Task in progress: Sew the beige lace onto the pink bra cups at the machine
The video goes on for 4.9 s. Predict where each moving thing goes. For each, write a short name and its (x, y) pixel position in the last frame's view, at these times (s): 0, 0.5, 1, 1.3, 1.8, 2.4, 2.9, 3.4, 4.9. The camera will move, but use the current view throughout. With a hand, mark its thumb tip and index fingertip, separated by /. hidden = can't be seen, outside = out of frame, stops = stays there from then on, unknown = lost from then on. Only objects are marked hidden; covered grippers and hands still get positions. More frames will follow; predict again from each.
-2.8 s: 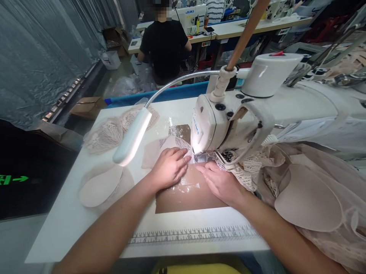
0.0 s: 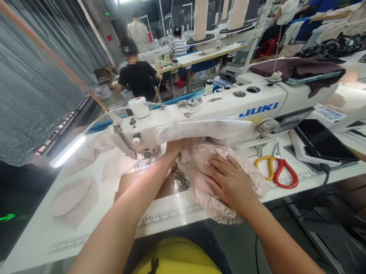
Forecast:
pink bra cup with lace: (74, 199) (74, 199) (76, 200) (70, 217) (141, 207) (143, 191) (145, 192) (138, 190) (135, 186)
left hand: (190, 134)/(187, 131) (149, 204)/(157, 185) (64, 195)/(60, 190) (60, 212)/(68, 206) (137, 184)/(136, 187) (133, 169)/(138, 168) (143, 181)/(146, 168) (138, 178)/(146, 167) (141, 177)/(149, 172)
right hand: (209, 176)/(205, 167) (203, 190)/(194, 184) unknown

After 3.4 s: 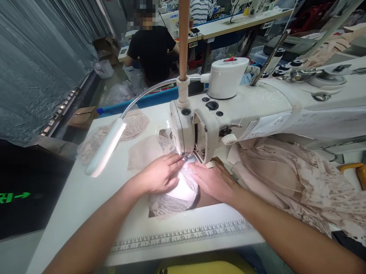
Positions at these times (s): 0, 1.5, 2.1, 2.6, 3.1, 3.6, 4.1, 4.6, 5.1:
pink bra cup with lace: (176, 192) (171, 186) (171, 183) (169, 179) (169, 169) (167, 163) (166, 161) stops
left hand: (178, 179)/(185, 165) (183, 179)/(191, 172) (181, 177)/(189, 167) (180, 175)/(188, 167) (181, 172)/(185, 161) (181, 179)/(179, 175) (176, 173)/(172, 179) (180, 186)/(187, 173) (182, 185)/(186, 169)

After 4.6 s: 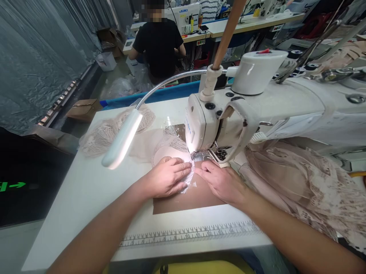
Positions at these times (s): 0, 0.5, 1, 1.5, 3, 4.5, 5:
pink bra cup with lace: (172, 157) (172, 156) (171, 158) (171, 157) (172, 155) (170, 164) (170, 163)
left hand: (187, 185)/(194, 171) (189, 183)/(193, 167) (181, 180)/(192, 175) (184, 187)/(193, 184) (186, 174)/(193, 166) (189, 180)/(184, 175) (193, 181)/(196, 172)
right hand: (207, 174)/(195, 170) (206, 170)/(194, 164) (206, 178)/(192, 179) (206, 180)/(192, 179) (208, 176)/(197, 175) (207, 169)/(197, 163) (203, 173)/(195, 170)

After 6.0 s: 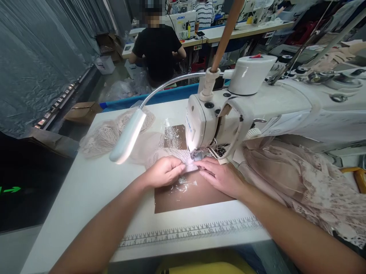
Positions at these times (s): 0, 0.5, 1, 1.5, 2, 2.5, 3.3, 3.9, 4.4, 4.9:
pink bra cup with lace: (172, 161) (172, 162) (173, 161) (173, 162) (173, 161) (172, 161) (170, 159) (169, 154) (166, 150) (163, 148)
small metal thread snips: hidden hidden hidden hidden hidden hidden (241, 177) (241, 177) (241, 177) (231, 175)
left hand: (187, 167)/(178, 177) (189, 182)/(188, 178) (190, 168)/(176, 176) (195, 177)/(184, 179) (192, 170)/(182, 180) (190, 177)/(194, 169) (188, 173)/(193, 164) (179, 168)/(190, 158) (176, 163)/(184, 154) (181, 165)/(181, 152)
right hand: (204, 170)/(194, 164) (202, 166)/(199, 170) (200, 168)/(196, 169) (201, 166)/(199, 171) (205, 169)/(195, 163) (204, 177)/(207, 185) (201, 178)/(201, 183) (198, 174)/(193, 171) (198, 173)/(191, 167) (220, 162)/(226, 168)

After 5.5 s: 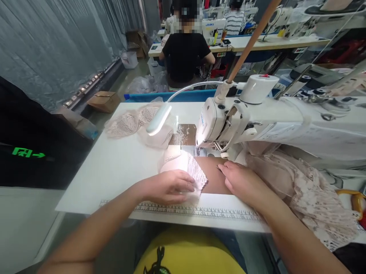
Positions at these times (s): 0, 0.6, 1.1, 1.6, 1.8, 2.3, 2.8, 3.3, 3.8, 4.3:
pink bra cup with lace: (182, 172) (179, 181) (181, 186) (183, 191) (183, 192) (186, 192) (191, 191) (190, 195) (191, 196) (192, 198)
small metal thread snips: (221, 170) (211, 169) (200, 164) (200, 169) (202, 167) (205, 170) (208, 169) (207, 168) (206, 171) (206, 172)
left hand: (187, 199)/(198, 196) (186, 164)/(187, 160) (191, 169)/(193, 167) (193, 173)/(190, 175) (195, 173)/(192, 177) (176, 167)/(185, 159) (179, 174)/(175, 169) (195, 169)/(195, 172) (197, 175)/(195, 180) (198, 176)/(190, 183)
right hand: (230, 175)/(221, 171) (213, 170)/(209, 173) (200, 166)/(191, 161) (194, 170)/(193, 169) (195, 167)/(195, 169) (197, 174)/(200, 175) (198, 170)/(199, 173) (202, 167)/(199, 167) (197, 174)/(196, 173) (196, 173)/(196, 174)

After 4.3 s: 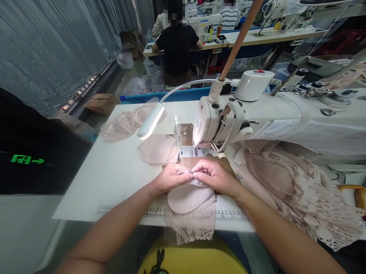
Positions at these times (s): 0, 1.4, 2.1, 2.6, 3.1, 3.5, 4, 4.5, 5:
pink bra cup with lace: (158, 149) (158, 149) (158, 149) (165, 150) (169, 176) (170, 183) (175, 193) stops
pink bra cup with lace: (190, 200) (189, 199) (190, 199) (186, 199) (218, 199) stops
small metal thread snips: (203, 173) (206, 168) (197, 181) (191, 191) (204, 166) (199, 166) (201, 166) (202, 167) (200, 169)
left hand: (196, 177)/(188, 184) (194, 174)/(194, 175) (196, 175)/(198, 175) (172, 150)/(171, 137) (176, 157)/(175, 161) (175, 166)/(180, 157) (189, 173)/(186, 174) stops
right hand: (194, 174)/(194, 175) (200, 170)/(195, 166) (195, 172)/(194, 174) (194, 186)/(183, 184) (200, 170)/(195, 163) (190, 168)/(193, 173) (191, 168)/(189, 165) (197, 170)/(194, 167) (191, 170)/(189, 170)

